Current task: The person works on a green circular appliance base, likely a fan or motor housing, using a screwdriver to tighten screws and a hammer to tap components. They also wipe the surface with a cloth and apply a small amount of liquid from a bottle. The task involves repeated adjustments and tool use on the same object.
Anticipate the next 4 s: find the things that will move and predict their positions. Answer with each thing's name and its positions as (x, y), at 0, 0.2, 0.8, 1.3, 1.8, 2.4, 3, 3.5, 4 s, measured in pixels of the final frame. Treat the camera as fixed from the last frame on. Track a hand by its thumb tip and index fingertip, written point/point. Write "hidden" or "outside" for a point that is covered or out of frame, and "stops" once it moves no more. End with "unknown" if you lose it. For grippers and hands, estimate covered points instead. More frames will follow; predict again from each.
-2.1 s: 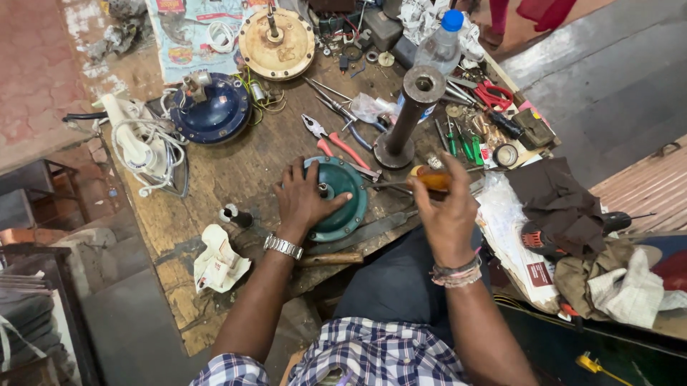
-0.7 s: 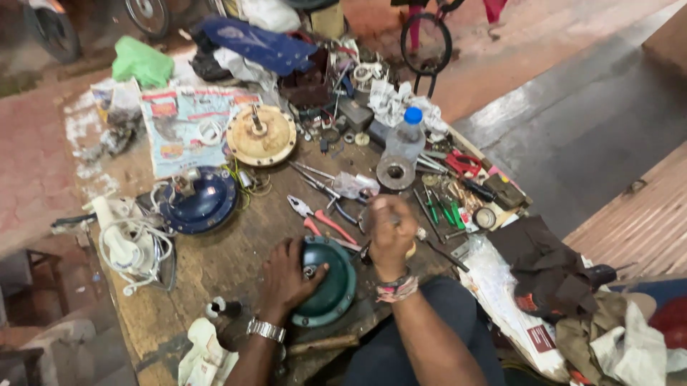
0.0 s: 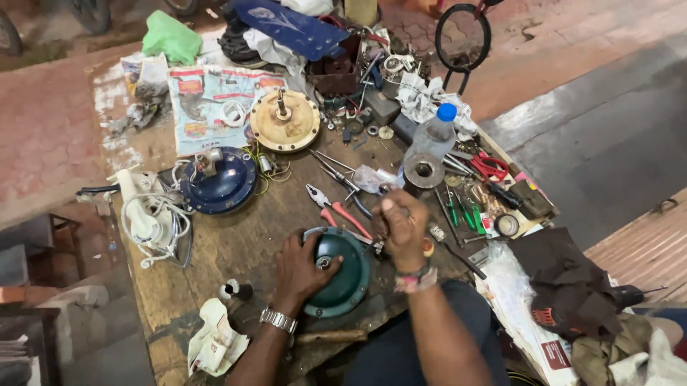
green round fan motor housing: (333, 272) (332, 275) (328, 258) (328, 259) (329, 258) (329, 269) (331, 273) stops
left hand: (338, 261)/(320, 232) (339, 260)/(316, 235) (338, 257)/(305, 220) (337, 248)/(315, 221) (336, 248)/(314, 221) (338, 256)/(314, 234) stops
right hand: (384, 207)/(375, 216) (401, 205)/(394, 212) (429, 237)/(416, 240) (420, 244)/(407, 246) (401, 265)/(388, 273) (395, 242)/(385, 246) (373, 256)/(356, 262) (384, 258)/(375, 267) (378, 241)/(375, 249)

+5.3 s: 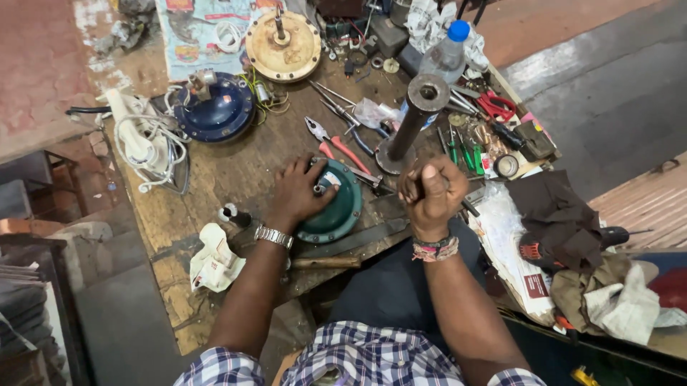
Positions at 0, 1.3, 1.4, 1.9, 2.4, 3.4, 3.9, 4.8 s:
green round fan motor housing: (324, 200) (326, 197) (326, 196) (324, 222) (325, 212) stops
screwdriver with amber handle: (395, 192) (384, 187) (388, 187) (380, 190) (381, 185) (382, 174) (405, 192) (394, 172)
left hand: (335, 190)/(323, 158) (332, 181)/(311, 158) (332, 181)/(310, 158) (337, 205)/(312, 179) (336, 199)/(312, 176) (333, 197)/(311, 177) (333, 194)/(314, 172) (334, 192)/(310, 170)
right hand: (432, 167)/(417, 176) (432, 157)/(410, 169) (444, 159)/(418, 169) (375, 210)/(358, 216) (379, 178)/(366, 186) (379, 192)/(362, 202) (392, 168)/(381, 174) (375, 166)/(372, 172)

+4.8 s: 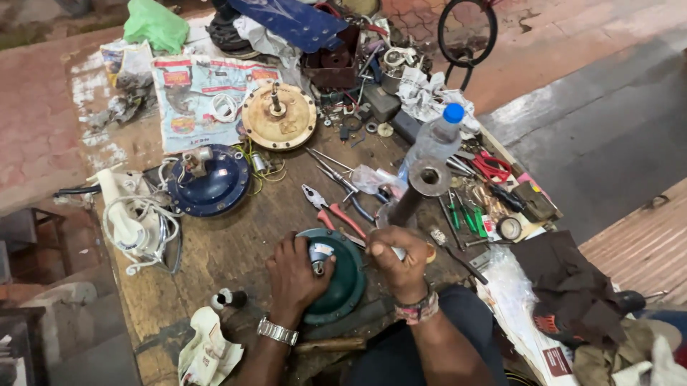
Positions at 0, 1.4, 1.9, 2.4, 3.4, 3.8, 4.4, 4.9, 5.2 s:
green round fan motor housing: (325, 277) (319, 279) (317, 270) (320, 280) (320, 274) (322, 271) (319, 266) (322, 270) (315, 266)
screwdriver with amber handle: (397, 254) (466, 255) (471, 258) stops
wooden-handled hammer: (324, 345) (324, 345) (324, 345) (324, 345) (331, 376) (394, 300) (360, 292) (406, 297) (353, 294)
left hand: (332, 257)/(306, 234) (328, 261)/(299, 237) (318, 262)/(323, 247) (285, 242)/(311, 243) (337, 290)/(297, 234) (337, 282)/(296, 240) (343, 291)/(287, 264) (341, 297)/(304, 236) (342, 292)/(299, 233)
right hand: (376, 244)/(373, 247) (473, 274)/(475, 252) (339, 317)/(355, 272) (330, 317)/(336, 269) (351, 378)/(346, 348) (393, 313)/(404, 275) (363, 304)/(367, 264) (385, 305)/(404, 272) (371, 312)/(371, 274)

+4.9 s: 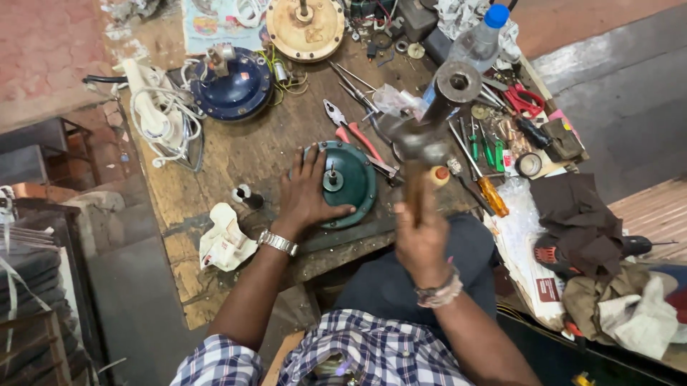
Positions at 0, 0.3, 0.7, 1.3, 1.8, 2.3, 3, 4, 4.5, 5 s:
wooden-handled hammer: (415, 177) (365, 188) (369, 208) (342, 274) (328, 257) stops
left hand: (351, 211)/(321, 150) (353, 207)/(316, 148) (353, 205)/(312, 149) (342, 187)/(326, 162) (332, 170)/(333, 165) (328, 161)/(336, 174) (314, 168)/(307, 151) (335, 220)/(312, 165) stops
right hand: (393, 203)/(416, 169) (379, 219)/(383, 182) (372, 229)/(380, 196) (360, 281)/(334, 273) (340, 240)/(339, 223) (324, 226)/(340, 177) (324, 223)/(341, 174) (324, 192)/(322, 177) (324, 192)/(321, 169) (324, 195)/(325, 167)

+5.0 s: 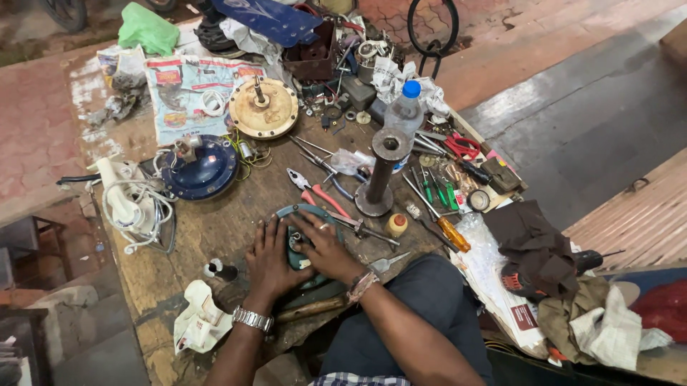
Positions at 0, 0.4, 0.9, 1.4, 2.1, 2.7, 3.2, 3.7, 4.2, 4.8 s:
left hand: (311, 270)/(283, 221) (312, 271)/(281, 221) (311, 273)/(282, 222) (311, 272)/(282, 221) (311, 270)/(283, 222) (316, 267)/(284, 218) (319, 260)/(282, 212) (311, 246)/(298, 218) (300, 238)/(301, 223) (313, 231)/(294, 220)
right hand: (296, 248)/(294, 221) (293, 253)/(300, 228) (294, 254)/(300, 228) (294, 253)/(300, 226) (293, 247)/(292, 228) (294, 244)/(303, 224) (331, 257)/(341, 243) (336, 249)/(344, 240) stops

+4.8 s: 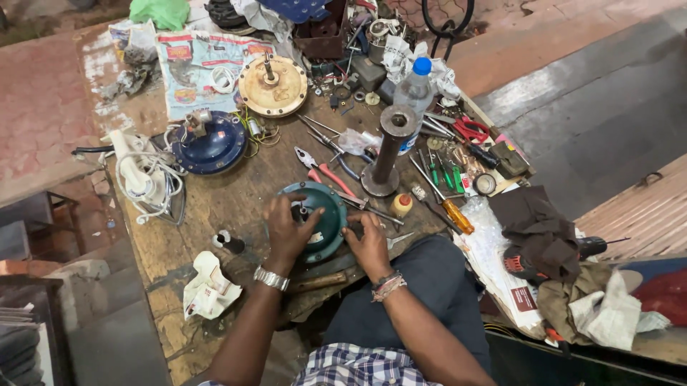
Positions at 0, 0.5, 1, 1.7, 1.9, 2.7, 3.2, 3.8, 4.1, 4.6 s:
small oil bottle with red nozzle: (400, 205) (400, 205) (400, 205) (400, 205) (400, 205) (400, 205) (400, 205) (415, 190) (352, 196) (328, 202)
left hand: (321, 211)/(302, 200) (317, 208)/(299, 210) (308, 220)/(309, 204) (318, 207)/(297, 214) (316, 212)/(298, 214) (322, 225)/(291, 200) (311, 267)/(290, 204) (306, 254)/(287, 191) stops
right hand: (344, 229)/(351, 219) (344, 230)/(350, 220) (344, 230)/(349, 220) (344, 230)/(349, 220) (344, 227)/(349, 217) (345, 225)/(351, 215) (404, 209)/(422, 195) (407, 198)/(423, 179) (352, 208)/(364, 183) (331, 211)/(337, 191)

